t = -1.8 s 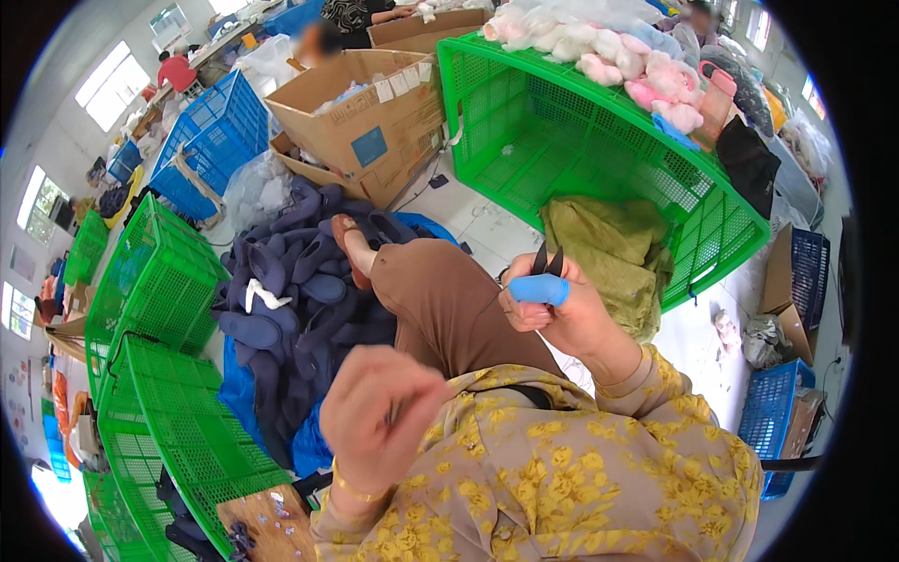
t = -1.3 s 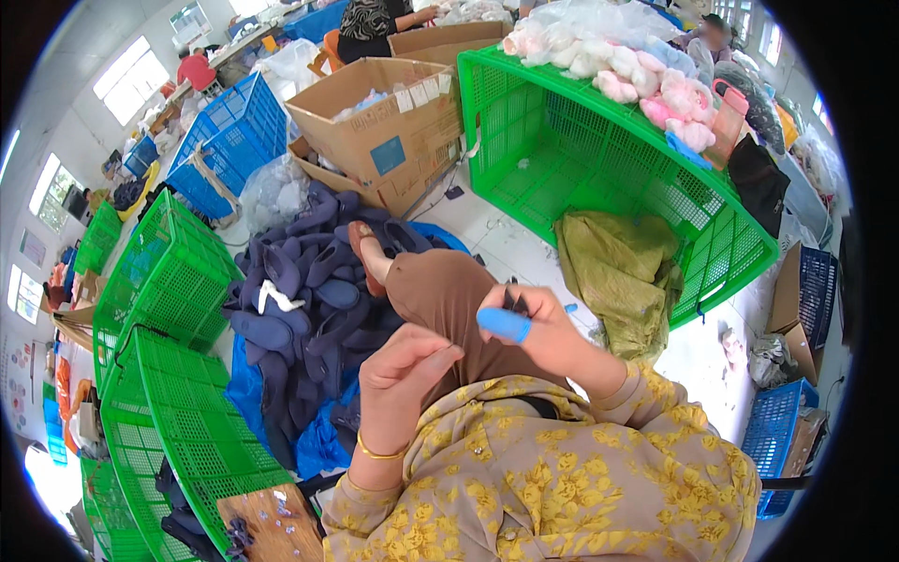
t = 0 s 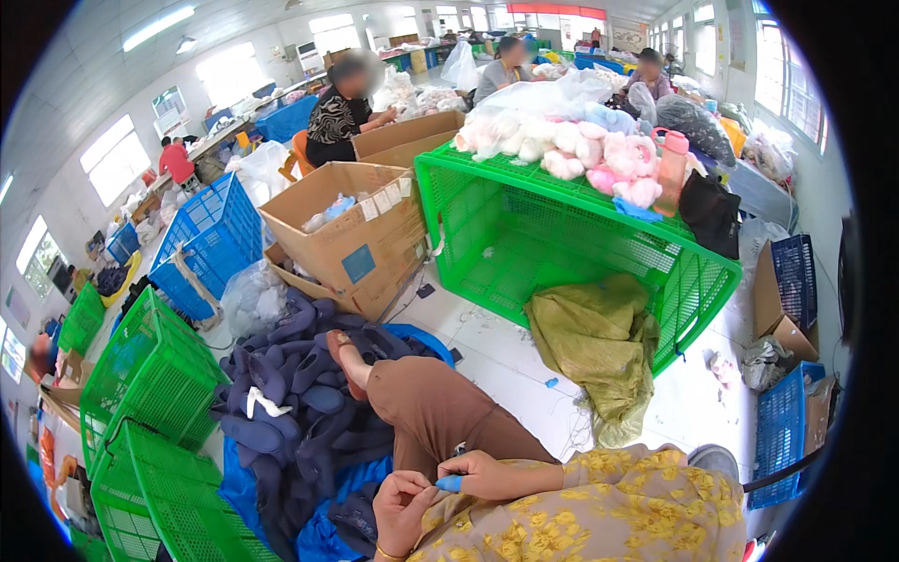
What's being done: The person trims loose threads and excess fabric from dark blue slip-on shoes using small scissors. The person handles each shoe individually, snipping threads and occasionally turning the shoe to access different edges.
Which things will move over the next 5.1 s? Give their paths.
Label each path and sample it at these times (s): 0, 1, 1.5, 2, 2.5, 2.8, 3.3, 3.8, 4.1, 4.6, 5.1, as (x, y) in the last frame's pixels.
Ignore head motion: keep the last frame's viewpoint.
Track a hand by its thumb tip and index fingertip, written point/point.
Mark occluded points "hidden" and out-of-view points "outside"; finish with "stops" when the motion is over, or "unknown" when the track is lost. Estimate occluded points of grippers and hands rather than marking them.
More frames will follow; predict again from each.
small black thread scissors: (461, 450) (659, 299) (678, 282) (688, 216) (553, 311) (526, 342) (502, 413) (509, 411) (533, 394) (524, 391) (523, 388)
dark blue slip-on shoe: hidden hidden (382, 515) (382, 515) (390, 511) (363, 515) (396, 444) (442, 470) (471, 456) (462, 457) (452, 458)
left hand: (437, 490)/(418, 492) (288, 525)/(283, 520) (266, 548)/(262, 545) (305, 519)/(305, 515) (415, 542)/(402, 543) (358, 513)/(357, 510) (443, 451)/(433, 463) (473, 478)/(465, 474) (379, 509)/(374, 507) outside outside
right hand: (440, 480)/(446, 485) (649, 298)/(644, 296) (674, 280)/(682, 293) (672, 216)/(686, 220) (539, 309)/(535, 306) (510, 347)/(508, 343) (484, 428)/(478, 422) (493, 426)/(491, 419) (515, 404)/(510, 402) (508, 404)/(504, 399) (505, 397)/(500, 395)

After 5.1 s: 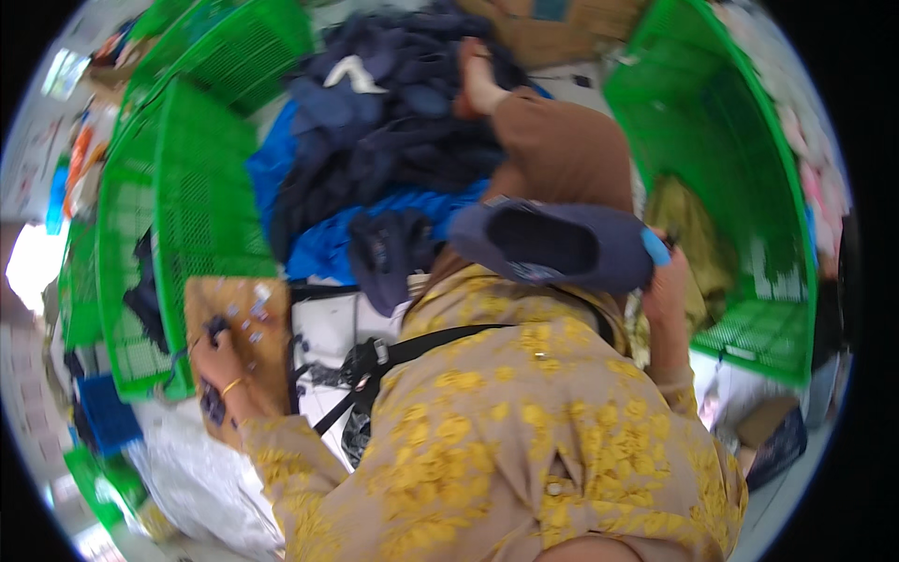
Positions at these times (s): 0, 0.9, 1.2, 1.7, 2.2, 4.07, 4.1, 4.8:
small black thread scissors: (669, 243) (620, 305) (646, 285) (638, 294) (645, 276) (616, 275) (613, 278) (618, 305)
dark blue slip-on shoe: (555, 244) (572, 236) stops
dark blue fabric bow: (215, 329) (567, 307) (583, 327) (586, 315) (570, 301) (573, 249) (571, 250) (560, 265)
left hand: (220, 329)/(213, 329) (557, 315)/(563, 293) (568, 321)/(593, 307) (562, 311)/(593, 293) (561, 289)/(563, 281) (573, 232)/(572, 234) (573, 233)/(572, 238) (559, 261)/(559, 247)
right hand: (650, 234)/(641, 228) (607, 307)/(612, 299) (619, 287)/(620, 286) (612, 296)/(613, 292) (620, 272)/(636, 261) (586, 276)/(591, 251) (583, 281)/(589, 253) (595, 307)/(594, 272)

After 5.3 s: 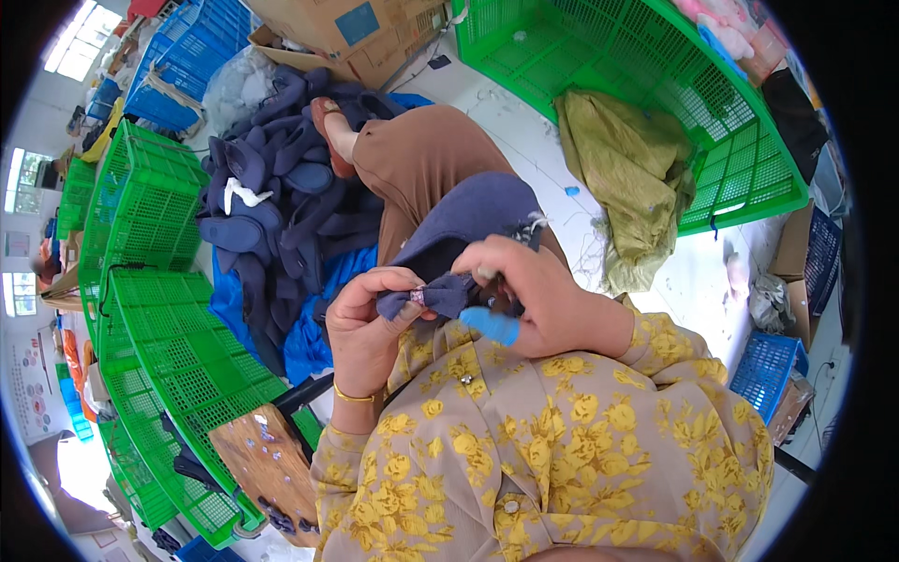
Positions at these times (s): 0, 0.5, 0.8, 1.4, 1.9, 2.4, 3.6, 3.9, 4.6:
small black thread scissors: (499, 295) (494, 302) (493, 297) (474, 258) (509, 308) (514, 323) (517, 347) stops
dark blue fabric bow: (421, 296) (425, 302) (423, 300) (420, 286) (434, 327) (440, 334) (458, 357) (463, 361) (466, 360)
left hand: (418, 304)/(407, 282) (427, 314)/(403, 300) (424, 313)/(403, 275) (413, 283)/(414, 267) (430, 331)/(415, 320) (431, 337)/(418, 317) (453, 355)/(452, 341) (461, 359)/(462, 345) (462, 363)/(465, 346)
right hand: (482, 310)/(464, 279) (463, 311)/(452, 283) (459, 317)/(455, 290) (447, 281)/(443, 284) (500, 309)/(465, 301) (520, 326)/(468, 312) (525, 344)/(483, 346) (526, 343)/(485, 347) (529, 354)/(482, 350)

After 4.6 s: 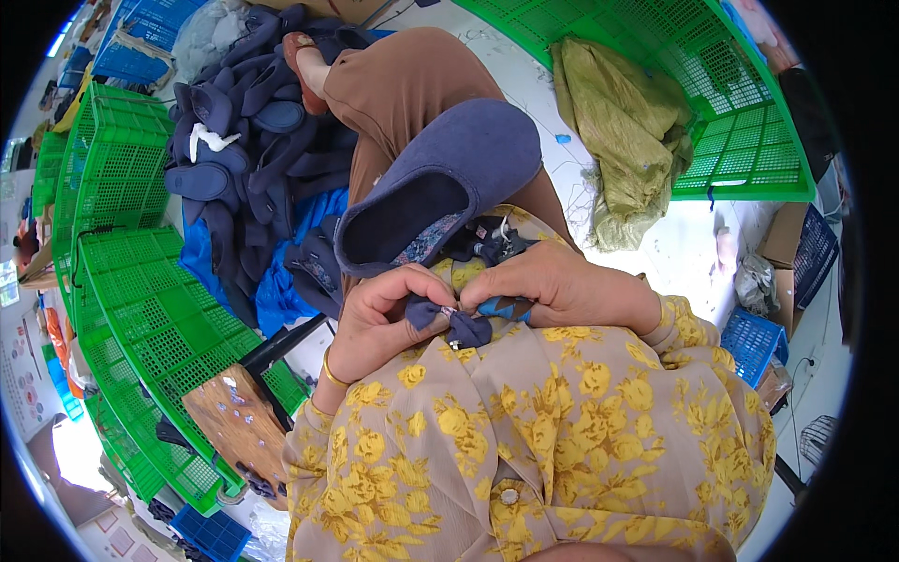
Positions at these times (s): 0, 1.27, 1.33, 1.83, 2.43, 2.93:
small black thread scissors: (513, 306) (504, 313) (504, 310) (505, 296) (510, 261) (481, 212)
dark blue fabric bow: (449, 319) (461, 324) (461, 323) (465, 314) (433, 274) (421, 290)
left hand: (445, 322)/(449, 302) (451, 323)/(455, 305) (452, 321)/(457, 303) (450, 311)/(448, 296) (419, 278)/(417, 266) (417, 268)/(416, 252)
right hand: (522, 314)/(468, 308) (512, 316)/(477, 306) (510, 316)/(478, 303) (503, 308)/(474, 288) (495, 259)/(457, 242) (453, 269)/(435, 266)

